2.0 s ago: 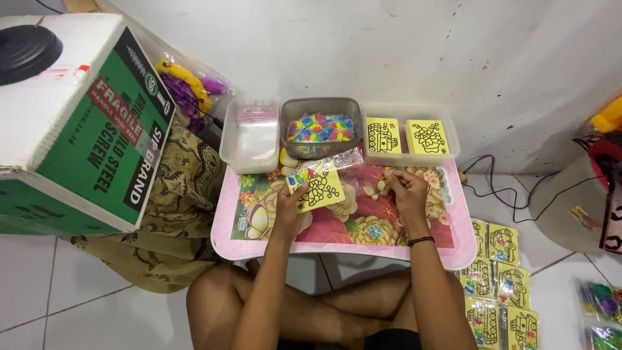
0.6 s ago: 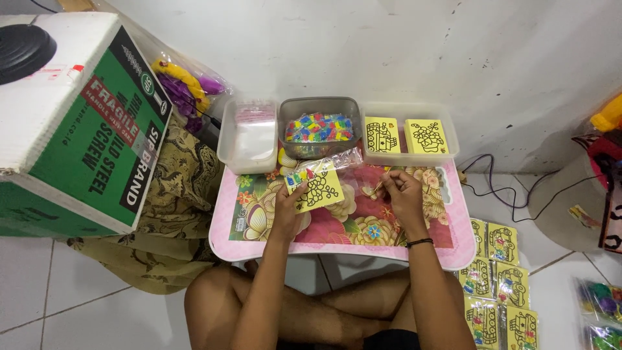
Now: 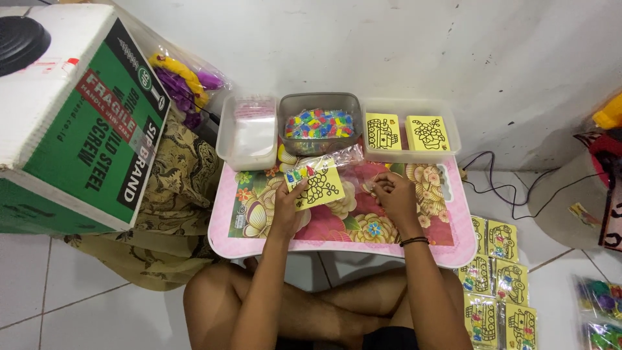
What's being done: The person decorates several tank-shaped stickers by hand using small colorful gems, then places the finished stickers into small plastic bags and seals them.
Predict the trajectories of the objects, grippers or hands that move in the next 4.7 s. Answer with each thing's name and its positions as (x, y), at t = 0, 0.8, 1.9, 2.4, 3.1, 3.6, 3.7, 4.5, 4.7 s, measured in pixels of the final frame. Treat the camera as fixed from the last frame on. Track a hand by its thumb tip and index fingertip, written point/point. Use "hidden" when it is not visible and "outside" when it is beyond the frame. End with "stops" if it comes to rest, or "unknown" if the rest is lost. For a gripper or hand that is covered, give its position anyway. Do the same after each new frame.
small clear plastic bag: (362, 181) (361, 182) (359, 181) (357, 181) (356, 184) (354, 185) (353, 185) stops
left hand: (303, 183)/(303, 178) (302, 184)/(303, 178) (304, 184)/(305, 179) (308, 185)/(308, 180) (313, 186)/(313, 184) (310, 185)/(311, 182) (310, 186)/(311, 182) (324, 198)/(315, 183) (325, 197)/(315, 183)
right hand: (371, 186)/(374, 182) (371, 186)/(374, 182) (372, 180)/(377, 179) (372, 174)/(377, 170) (352, 181)/(358, 176) (347, 185)/(348, 181) (346, 187)/(347, 182) (339, 199)/(341, 182) (349, 197)/(353, 185)

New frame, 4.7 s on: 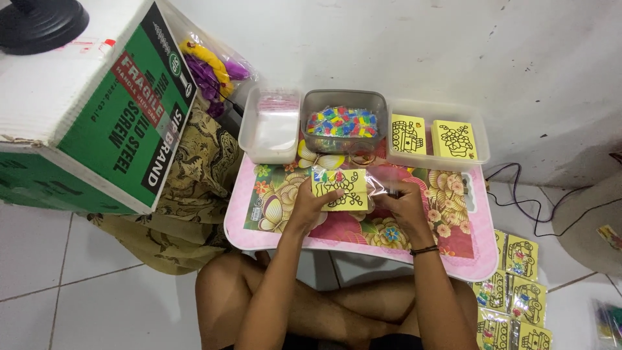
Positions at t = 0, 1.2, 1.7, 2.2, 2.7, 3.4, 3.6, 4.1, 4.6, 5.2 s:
yellow flower sticker card with colorful gem packet: (340, 190) (341, 190) (341, 190) (340, 190) (340, 189) (339, 189) (339, 187) (350, 183) (363, 211) (361, 211)
small clear plastic bag: (367, 187) (361, 189) (359, 189) (356, 190) (354, 189) (352, 187) (352, 185) (361, 178) (364, 200) (363, 201)
left hand: (343, 196)/(333, 181) (344, 196)/(335, 181) (345, 196)/(335, 181) (343, 195)/(333, 181) (342, 195)/(333, 181) (340, 194)/(331, 179) (341, 194)/(332, 179) (339, 184)/(340, 185) (344, 194)/(339, 173) (344, 193)/(340, 186)
right hand: (367, 198)/(373, 186) (363, 194)/(368, 189) (364, 196)/(364, 189) (362, 196)/(362, 190) (361, 197)/(358, 191) (369, 190)/(355, 188) (379, 184)/(368, 179) (381, 182)/(406, 158) (380, 184)/(398, 156) (376, 192)/(379, 171)

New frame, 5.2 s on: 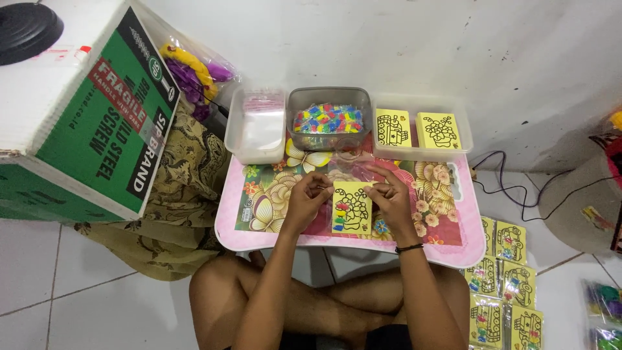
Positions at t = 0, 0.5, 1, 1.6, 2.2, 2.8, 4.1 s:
left hand: (334, 189)/(329, 183) (332, 185)/(333, 178) (331, 184)/(332, 182) (326, 179)/(326, 176) (343, 201)/(346, 197) (342, 198)/(344, 193) (336, 192)/(332, 182)
right hand: (366, 187)/(367, 166) (364, 186)/(365, 175) (365, 187)/(367, 183) (372, 181)/(373, 174) (368, 183)/(372, 172) (361, 187)/(362, 185) (360, 192)/(368, 183)

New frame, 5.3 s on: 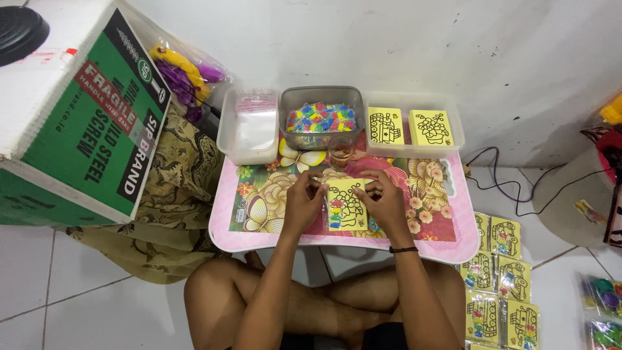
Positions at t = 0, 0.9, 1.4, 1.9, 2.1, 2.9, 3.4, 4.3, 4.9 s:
yellow flower sticker card with colorful gem packet: (347, 204) (350, 200) (390, 211) (446, 217) (476, 214) (530, 233) (516, 264) (517, 271) (517, 271)
small clear plastic bag: (347, 203) (350, 199) (390, 209) (446, 216) (476, 214) (530, 233) (516, 264) (517, 271) (517, 271)
left hand: (327, 187)/(323, 178) (326, 187)/(327, 187) (329, 188)/(330, 189) (329, 187)/(330, 187) (327, 185)/(329, 186) (322, 181)/(322, 181) stops
right hand: (355, 191)/(360, 177) (363, 195)/(360, 189) (403, 209)/(400, 203) (462, 217)/(458, 209) (496, 214)/(495, 206) (550, 231)/(553, 225) (534, 261)/(546, 252) (462, 292)/(479, 272) (460, 291)/(475, 276)

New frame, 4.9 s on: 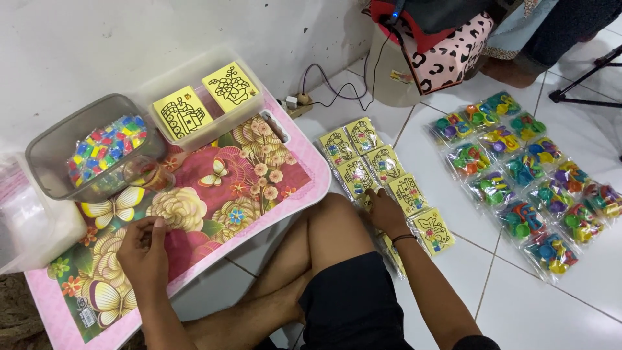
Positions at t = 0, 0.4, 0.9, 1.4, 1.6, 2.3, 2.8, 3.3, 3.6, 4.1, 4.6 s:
left hand: (161, 222)/(160, 220) (160, 222)/(160, 219) (162, 222)/(160, 218) (161, 222)/(160, 218) (161, 221)/(160, 217) (167, 224)/(169, 221) (170, 226)/(175, 223) (141, 236)/(151, 229) (36, 218)/(32, 209) (60, 216)/(58, 220) (62, 222)/(53, 222)
right hand: (363, 211)/(367, 191) (364, 209)/(370, 189) (362, 211)/(368, 187) (364, 209)/(369, 187) (368, 203)/(372, 180) (221, 168)/(221, 159) (190, 196)/(216, 197) (190, 193)/(216, 197) (190, 193)/(217, 196) (195, 189)/(216, 190) (195, 190)/(215, 191)

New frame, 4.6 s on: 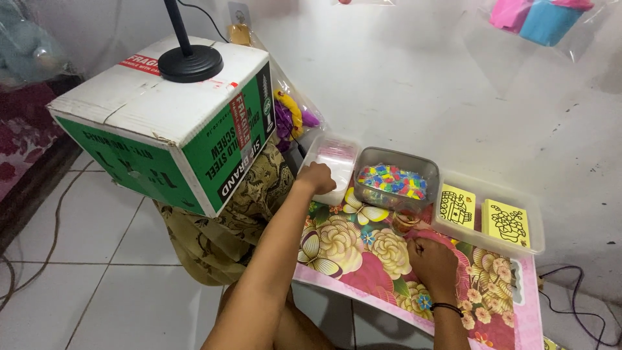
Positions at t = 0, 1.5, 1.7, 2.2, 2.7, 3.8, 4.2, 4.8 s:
small clear plastic bag: hidden (428, 243) (423, 243) (419, 252) (415, 250) (418, 245) (421, 249) (422, 250)
left hand: (330, 184)/(322, 180) (407, 248)/(412, 243) (403, 240)/(412, 226) (402, 249)/(401, 247) (395, 242)/(397, 246) (393, 235)/(383, 253) (400, 241)/(385, 260) (396, 244)/(395, 251)
right hand: (412, 243)/(420, 258) (441, 245)/(438, 245) (452, 244)/(448, 244) (453, 247)/(448, 244) (444, 246)/(441, 245) (459, 244)/(449, 251) (460, 246)/(435, 249) (465, 244)/(433, 247)

